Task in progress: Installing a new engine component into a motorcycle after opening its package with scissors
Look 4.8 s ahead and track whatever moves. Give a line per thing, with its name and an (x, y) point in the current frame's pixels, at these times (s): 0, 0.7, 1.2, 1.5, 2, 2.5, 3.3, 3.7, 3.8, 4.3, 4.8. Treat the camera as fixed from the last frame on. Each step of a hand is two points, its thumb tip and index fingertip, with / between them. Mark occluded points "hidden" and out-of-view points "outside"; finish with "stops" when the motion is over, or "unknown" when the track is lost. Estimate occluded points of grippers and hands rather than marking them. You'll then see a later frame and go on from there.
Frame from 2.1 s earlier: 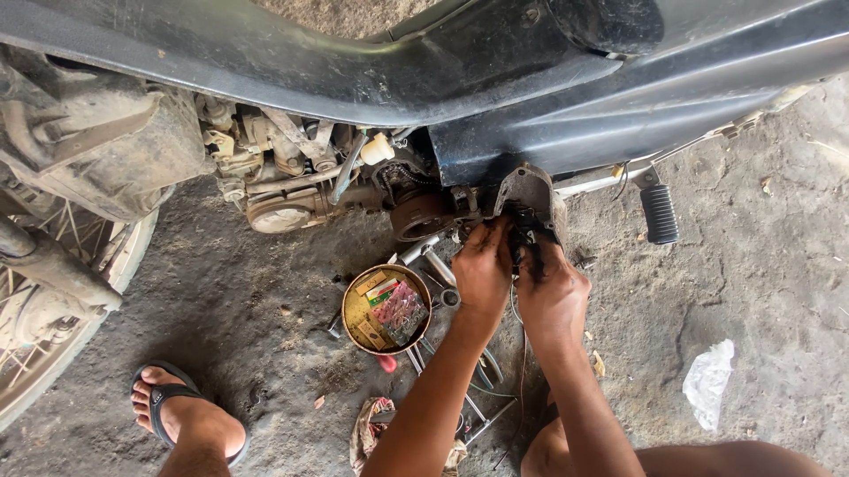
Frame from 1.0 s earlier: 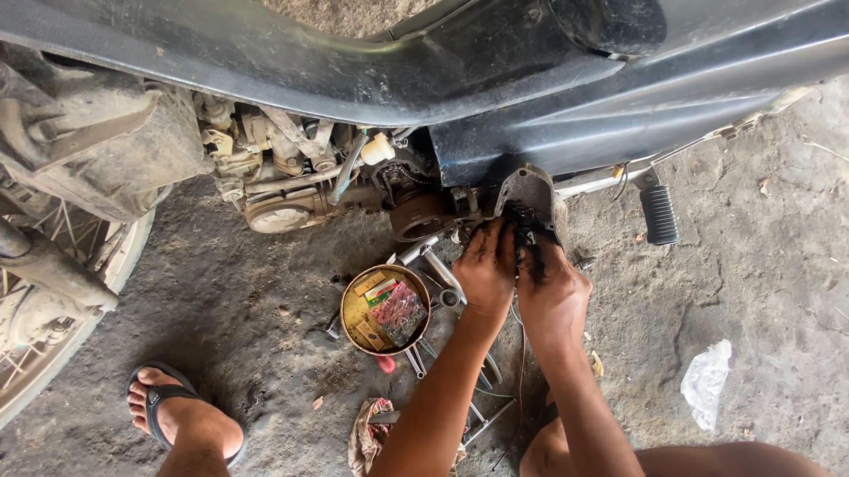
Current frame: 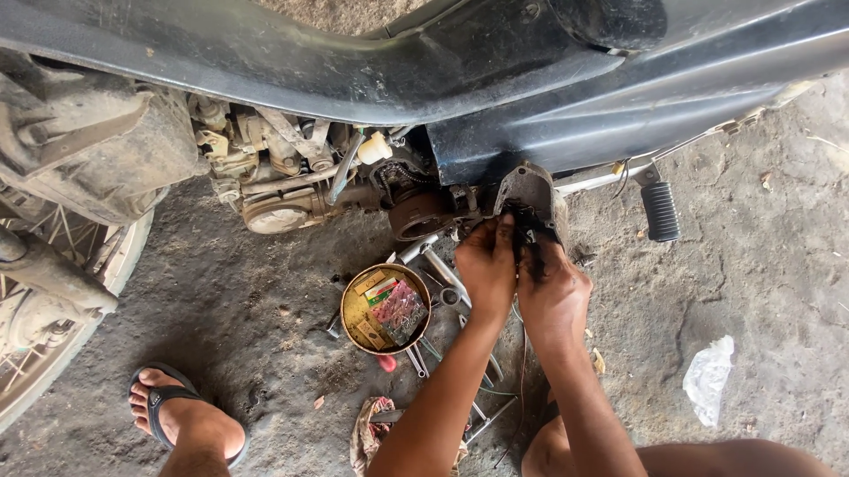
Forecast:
dark metal engine side cover with stator coil: (528, 207) (531, 209) (529, 208) (528, 208) (529, 209) (528, 208) (517, 210) (511, 216) (507, 215) (512, 216) (531, 208)
roll of black electrical tape: (448, 297) (448, 297) (448, 297) (448, 297) (448, 297) (448, 297) (448, 297) (448, 297) (450, 297) (463, 298) (485, 300)
left hand: (511, 223)/(515, 228) (524, 217)/(522, 226) (514, 219)/(517, 229) (507, 217)/(514, 230) (511, 214)/(513, 227) (513, 216)/(516, 227) (477, 252)/(467, 270) (436, 303)/(433, 299) (453, 299)/(452, 291) (456, 299)/(451, 279) (477, 326)/(463, 281)
right hand: (530, 252)/(536, 242) (528, 258)/(533, 247) (527, 258)/(530, 250) (526, 260)/(530, 253) (529, 259)/(530, 251) (529, 260)/(531, 253) (513, 257)/(531, 254) (508, 262)/(530, 244) (502, 261)/(527, 239) (509, 272)/(522, 248) (542, 300)/(540, 261)

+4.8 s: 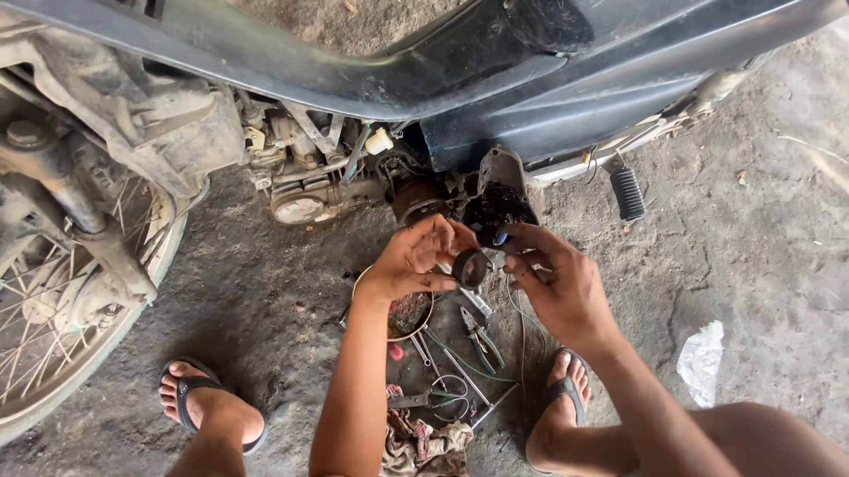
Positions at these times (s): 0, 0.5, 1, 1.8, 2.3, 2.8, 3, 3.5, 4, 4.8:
roll of black electrical tape: (470, 268) (503, 260) (502, 240) (503, 252) (508, 250) (511, 248) (519, 244) (517, 251) (518, 251) (523, 243)
left hand: (463, 287)/(451, 253) (503, 288)/(502, 250) (496, 272)/(488, 227) (490, 267)/(490, 226) (498, 264)/(490, 214) (509, 264)/(491, 223) (510, 258)/(499, 218) (508, 260)/(491, 219) (509, 260)/(492, 218) (516, 259)/(494, 215)
right hand: (514, 262)/(511, 233) (502, 272)/(503, 243) (497, 279)/(507, 215) (517, 254)/(514, 238) (521, 262)/(525, 244) (519, 258)/(518, 245) (525, 247)/(521, 231) (523, 256)/(518, 240) (524, 254)/(519, 240) (530, 246)/(525, 232)

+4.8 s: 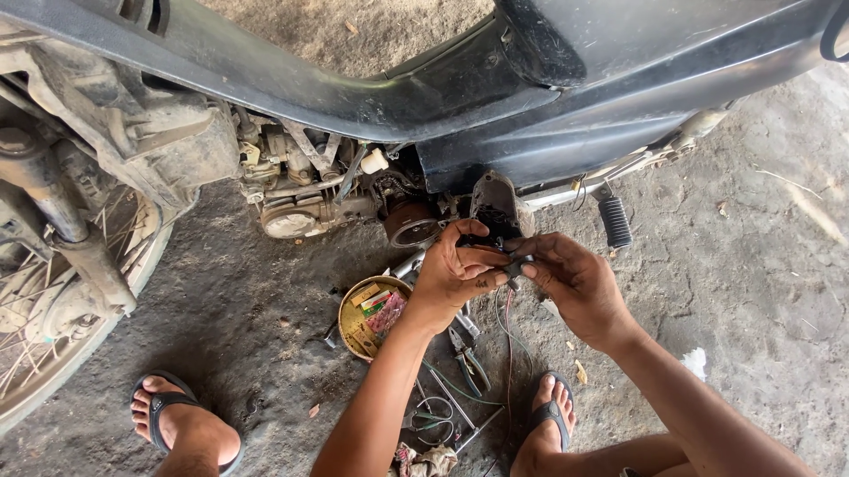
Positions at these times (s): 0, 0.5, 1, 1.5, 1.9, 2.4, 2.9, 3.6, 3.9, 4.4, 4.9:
roll of black electrical tape: (517, 265) (516, 266) (521, 266) (521, 250) (532, 261) (531, 272) (550, 261) (538, 258) (537, 261) (559, 264) (581, 265)
left hand: (510, 281)/(487, 235) (509, 280)/(486, 232) (515, 280)/(488, 233) (513, 265)/(488, 225) (502, 264)/(479, 213) (501, 270)/(488, 232) (482, 244)/(475, 222) (505, 261)/(521, 251) (511, 267)/(514, 258) (504, 273)/(516, 269) (486, 276)/(497, 272)
right hand: (524, 268)/(519, 253) (521, 270)/(516, 253) (525, 268)/(520, 251) (519, 282)/(529, 229) (516, 278)/(525, 233) (519, 286)/(519, 248) (561, 266)/(532, 247) (565, 255)/(541, 241) (560, 256)/(541, 248) (565, 264)/(561, 271) (600, 260)/(586, 254)

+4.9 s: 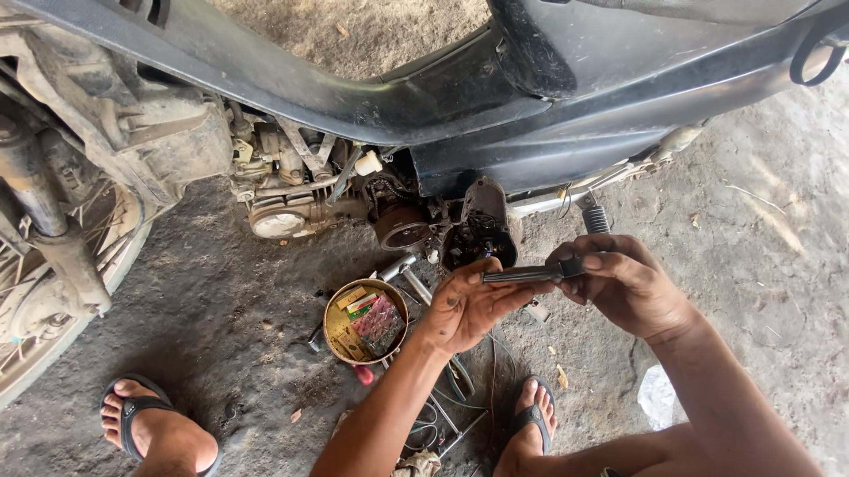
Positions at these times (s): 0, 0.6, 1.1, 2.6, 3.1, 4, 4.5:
roll of black electrical tape: (572, 266) (552, 281) (551, 283) hidden (405, 388) stops
left hand: (477, 279)/(488, 274) (486, 280)/(517, 271) (527, 298)/(525, 289) (465, 309)/(460, 213) (487, 362)/(504, 237) (469, 319)/(502, 230) (484, 270)/(489, 257)
right hand: (588, 264)/(574, 258) (555, 288)/(545, 288) (541, 298)/(537, 302) (431, 374)/(442, 359) (484, 299)/(482, 313) (495, 284)/(487, 281) (518, 249)/(507, 242)

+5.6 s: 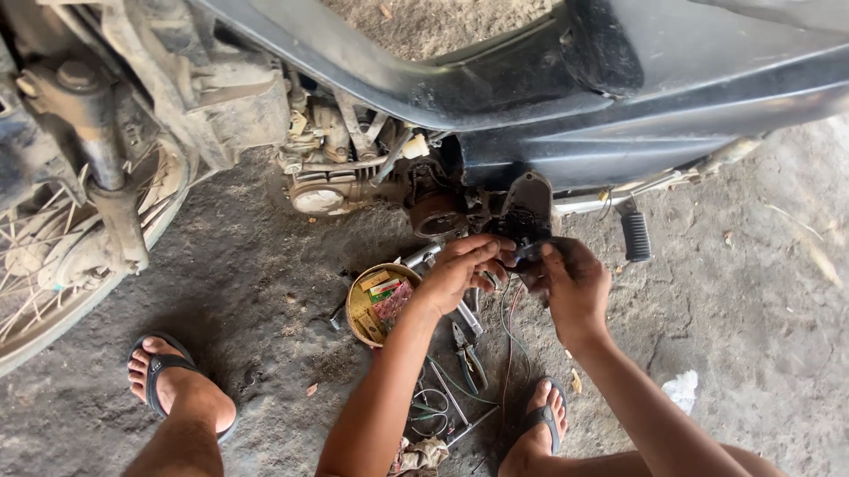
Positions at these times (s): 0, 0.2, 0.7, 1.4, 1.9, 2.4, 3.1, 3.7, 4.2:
left hand: (498, 245)/(509, 248) (500, 250)/(508, 249) (509, 242)/(511, 250) (514, 242)/(526, 249) (520, 244)/(523, 232) (518, 247)/(522, 232) (523, 234)/(523, 232) (515, 245)/(520, 236) (505, 249)/(516, 233)
right hand: (544, 245)/(536, 245) (528, 238)/(528, 238) (535, 230)/(535, 232) (535, 227)/(536, 238) (535, 225)/(537, 235) (536, 224)/(539, 236) (538, 224)/(536, 234) (532, 222)/(534, 232) (545, 223)/(538, 241)

